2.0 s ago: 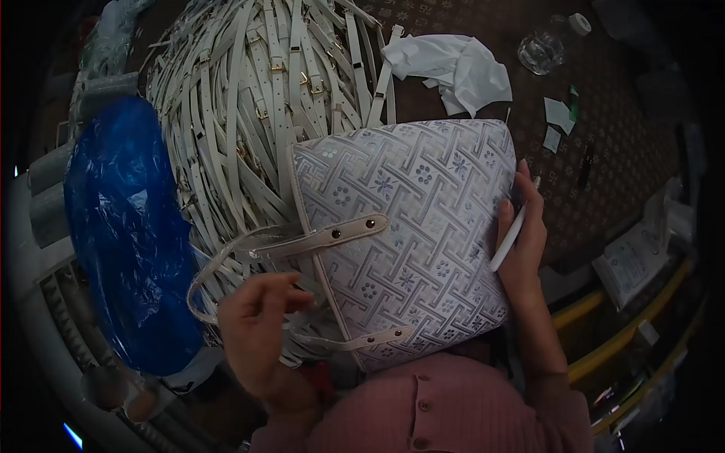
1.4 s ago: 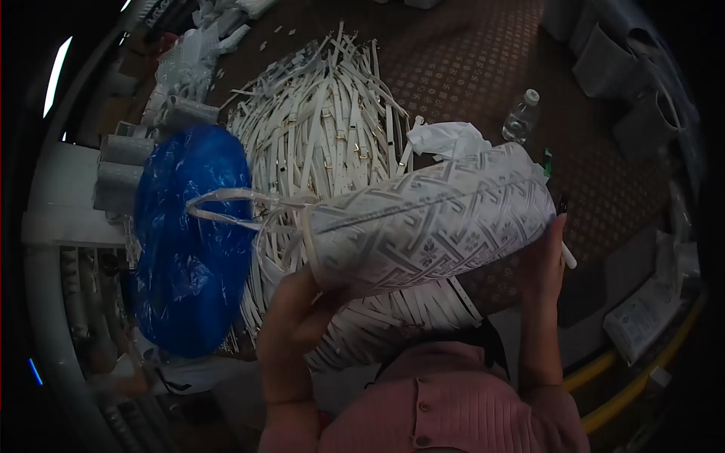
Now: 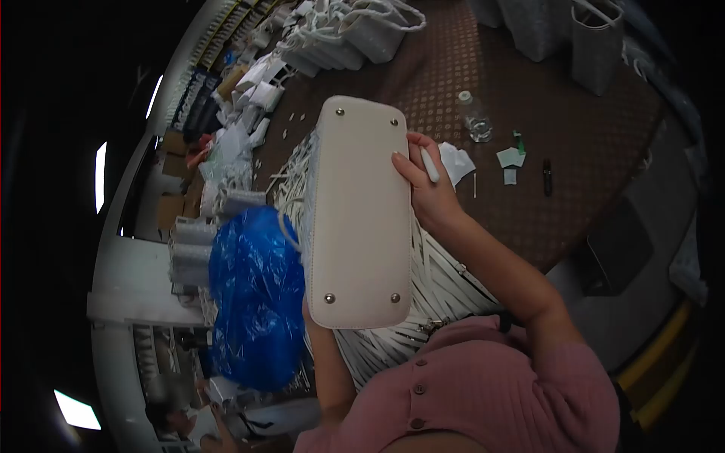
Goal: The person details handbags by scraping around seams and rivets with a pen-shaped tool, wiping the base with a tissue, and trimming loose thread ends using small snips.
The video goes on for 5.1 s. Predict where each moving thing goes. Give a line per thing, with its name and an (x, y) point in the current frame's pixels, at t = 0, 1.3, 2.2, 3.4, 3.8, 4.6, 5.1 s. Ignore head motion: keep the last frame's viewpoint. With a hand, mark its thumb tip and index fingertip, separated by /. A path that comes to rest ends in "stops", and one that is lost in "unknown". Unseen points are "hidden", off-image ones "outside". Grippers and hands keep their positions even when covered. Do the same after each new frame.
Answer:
silver patterned handbag with cream handles: (360, 215) (344, 258) (352, 245) (277, 270) stops
white pen-shaped tool: (428, 164) (430, 229) (402, 228) (340, 266) (340, 261) (347, 259) (337, 265)
left hand: (307, 292)/(315, 274) (338, 283)/(338, 267) (332, 308)/(332, 313) (275, 290)/(269, 261) unknown
right hand: (401, 150)/(405, 137) (382, 226)/(393, 193) (356, 229)/(366, 192) (287, 270)/(288, 262) (290, 268)/(292, 261) (294, 261)/(297, 258) (284, 266)/(289, 263)

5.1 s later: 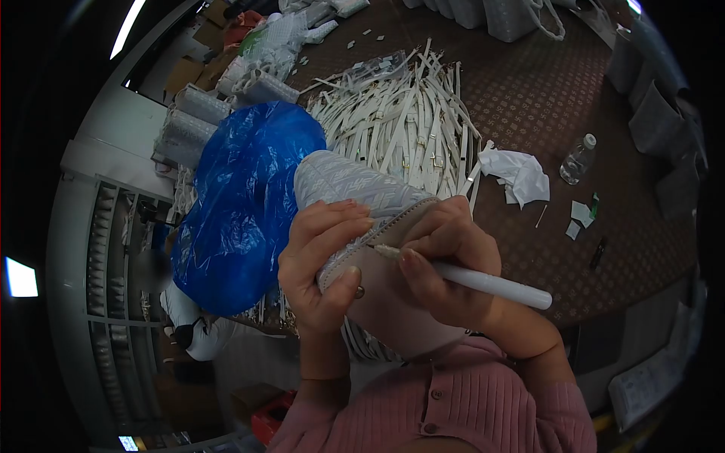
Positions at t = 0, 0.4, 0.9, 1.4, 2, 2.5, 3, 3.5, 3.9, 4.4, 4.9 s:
silver patterned handbag with cream handles: (379, 249) (377, 250) (379, 254) (450, 226) (487, 253) (505, 315) (372, 232) (376, 249) (393, 247) (393, 244) (380, 160)
white pen-shaped tool: (468, 277) (490, 274) (486, 270) (559, 232) hidden hidden (536, 267) stops
left hand: (360, 279)/(363, 222) (359, 286)/(360, 229) (352, 279)/(352, 225) (383, 267)/(363, 248) (442, 348)/(447, 336) (413, 374)/(429, 363) (331, 333)/(328, 321) (345, 337)/(347, 326) (360, 341)/(367, 331) (353, 334)/(361, 326) (290, 158)/(284, 139)
right hand: (407, 255)/(425, 258) (444, 260)/(448, 243) (450, 247)/(449, 215) (548, 208)/(532, 201) (559, 252)/(546, 245) (548, 277)/(542, 270) (546, 268)/(544, 249) (570, 230)/(570, 213) (579, 217)/(581, 210) (451, 244)/(455, 216) (535, 249)/(532, 246)

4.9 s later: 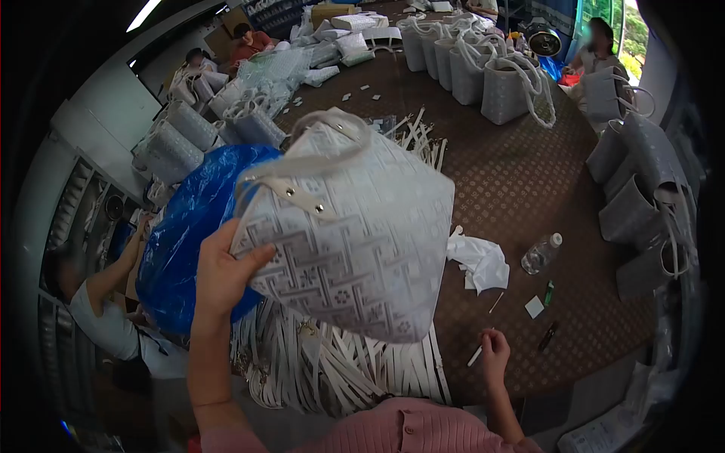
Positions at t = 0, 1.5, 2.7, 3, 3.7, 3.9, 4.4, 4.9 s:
silver patterned handbag with cream handles: (351, 232) (309, 81) (309, 81) (309, 81) hidden hidden hidden hidden
white pen-shaped tool: (478, 352) (478, 352) (478, 352) (478, 352) (478, 352) (478, 352) (478, 352) (522, 290)
silver patterned handbag with wrapped handles: (648, 273) (648, 273) (648, 273) (644, 275) (623, 316) (607, 332) (438, 385) (428, 413)
small pale square packet: (535, 307) (523, 316) (472, 318) stops
left hand: (275, 253)/(271, 229) (419, 274)/(421, 260) (449, 334)/(435, 322) (457, 361)/(452, 355) (576, 363)/(582, 336) (598, 430)/(618, 394) (434, 442)/(401, 437) (381, 421)/(371, 404)
right hand: (486, 336)/(483, 334) (528, 314)/(535, 310) (565, 337)/(567, 333) (655, 264)/(661, 260) (656, 330)/(664, 319) (615, 408)/(633, 383) (496, 307)/(495, 306) (511, 308)/(515, 307)

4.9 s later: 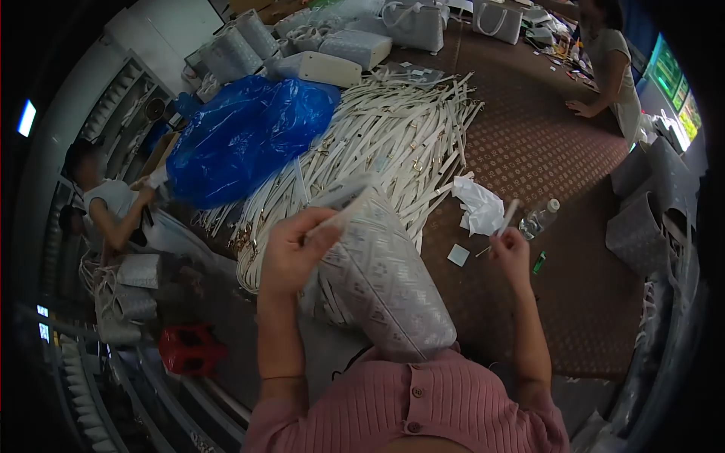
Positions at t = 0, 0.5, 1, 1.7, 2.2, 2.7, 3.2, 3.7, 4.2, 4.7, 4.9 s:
white pen-shaped tool: (506, 220) (475, 231) (457, 243) (465, 222) (397, 303) (456, 226) (464, 204) (463, 265) (488, 268) (469, 264) (462, 262)
silver patterned handbag with wrapped handles: (383, 277) (396, 272) (395, 270) (394, 269) (391, 257) (389, 268) (390, 272) (389, 274) (381, 236) (394, 251) (387, 254)
left hand: (335, 227)/(334, 216) (368, 242)/(379, 223) (369, 244)/(378, 224) (365, 239)/(371, 225) (367, 234)/(371, 219) (364, 235)/(365, 222) (353, 236)/(356, 222) (352, 223)/(353, 218) (262, 210)/(293, 207) (333, 272)/(333, 255) (339, 271)/(338, 253)
right hand: (493, 237)/(497, 239) (436, 235)/(425, 228) (399, 237)/(410, 229) (414, 222)/(421, 224) (380, 240)/(391, 238) (397, 226)/(404, 226) (418, 210)/(419, 213) (429, 230)/(419, 212) (483, 250)/(465, 244) (454, 251)/(461, 251) (446, 252)/(459, 252)

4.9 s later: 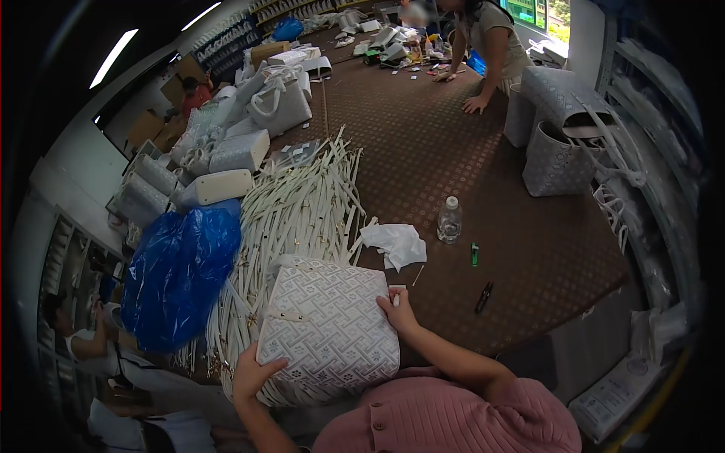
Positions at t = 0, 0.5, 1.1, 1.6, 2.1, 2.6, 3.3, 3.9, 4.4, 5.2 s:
white pen-shaped tool: (395, 299) (389, 298) (406, 287) (394, 293) (390, 293) (391, 292) (426, 283) (394, 337) (376, 363) (355, 406)
silver patterned handbag with wrapped handles: (328, 326) (326, 323) (350, 315) (346, 324) (349, 320) (350, 319) (350, 309) (360, 300) (350, 305) (349, 304)
left hand: (283, 359)/(277, 345) (272, 319)/(281, 320) (298, 343)/(305, 337) (306, 344)/(302, 340) (322, 325)/(316, 323) (320, 324)/(313, 322) (302, 348)/(318, 347) (308, 363)/(331, 362) (312, 364)/(334, 368) (319, 366)/(337, 375)
right hand: (377, 298)/(390, 292) (371, 297)/(386, 289) (386, 286)/(395, 272) (377, 293)/(387, 280) (377, 293)/(386, 280) (378, 292)/(387, 279) (408, 275)/(410, 267) (366, 347)/(366, 337) (345, 368)/(346, 362) (340, 373)/(340, 375)

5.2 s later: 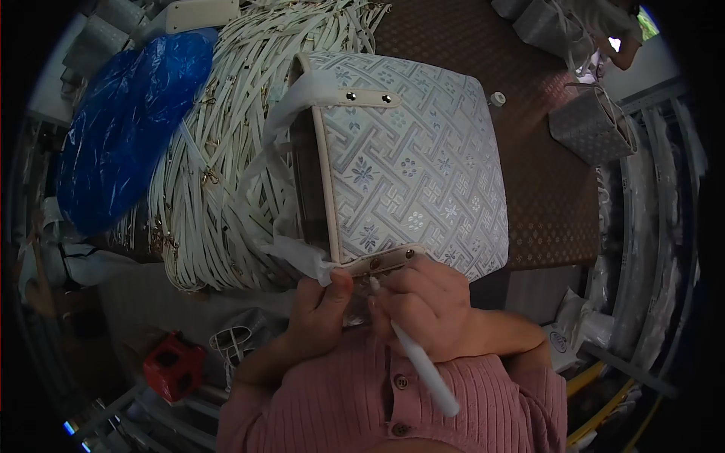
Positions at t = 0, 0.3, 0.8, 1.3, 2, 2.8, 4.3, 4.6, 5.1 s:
white pen-shaped tool: (417, 351) (467, 292) (459, 297) (462, 294) (422, 337) (544, 258) (607, 222) (532, 286) (486, 283)
silver patterned handbag with wrapped handles: (402, 176) (408, 179) (410, 181) (412, 185) (415, 182) (416, 189) (433, 161) (450, 156) (442, 151)
left hand: (338, 271)/(357, 284) (324, 269)/(357, 267) (327, 275)/(362, 270) (320, 269)/(349, 256) (324, 273)/(348, 248) (278, 275)/(305, 241) (267, 114)/(293, 105) (299, 161)/(323, 176) (284, 175)/(300, 134)
right hand: (384, 290)/(395, 299) (405, 285)/(415, 279) (393, 283)/(409, 280) (397, 283)/(410, 281) (376, 277)/(385, 283) (537, 217)/(529, 202) (621, 197)/(605, 159) (477, 260)/(475, 238) (399, 246)/(423, 236)

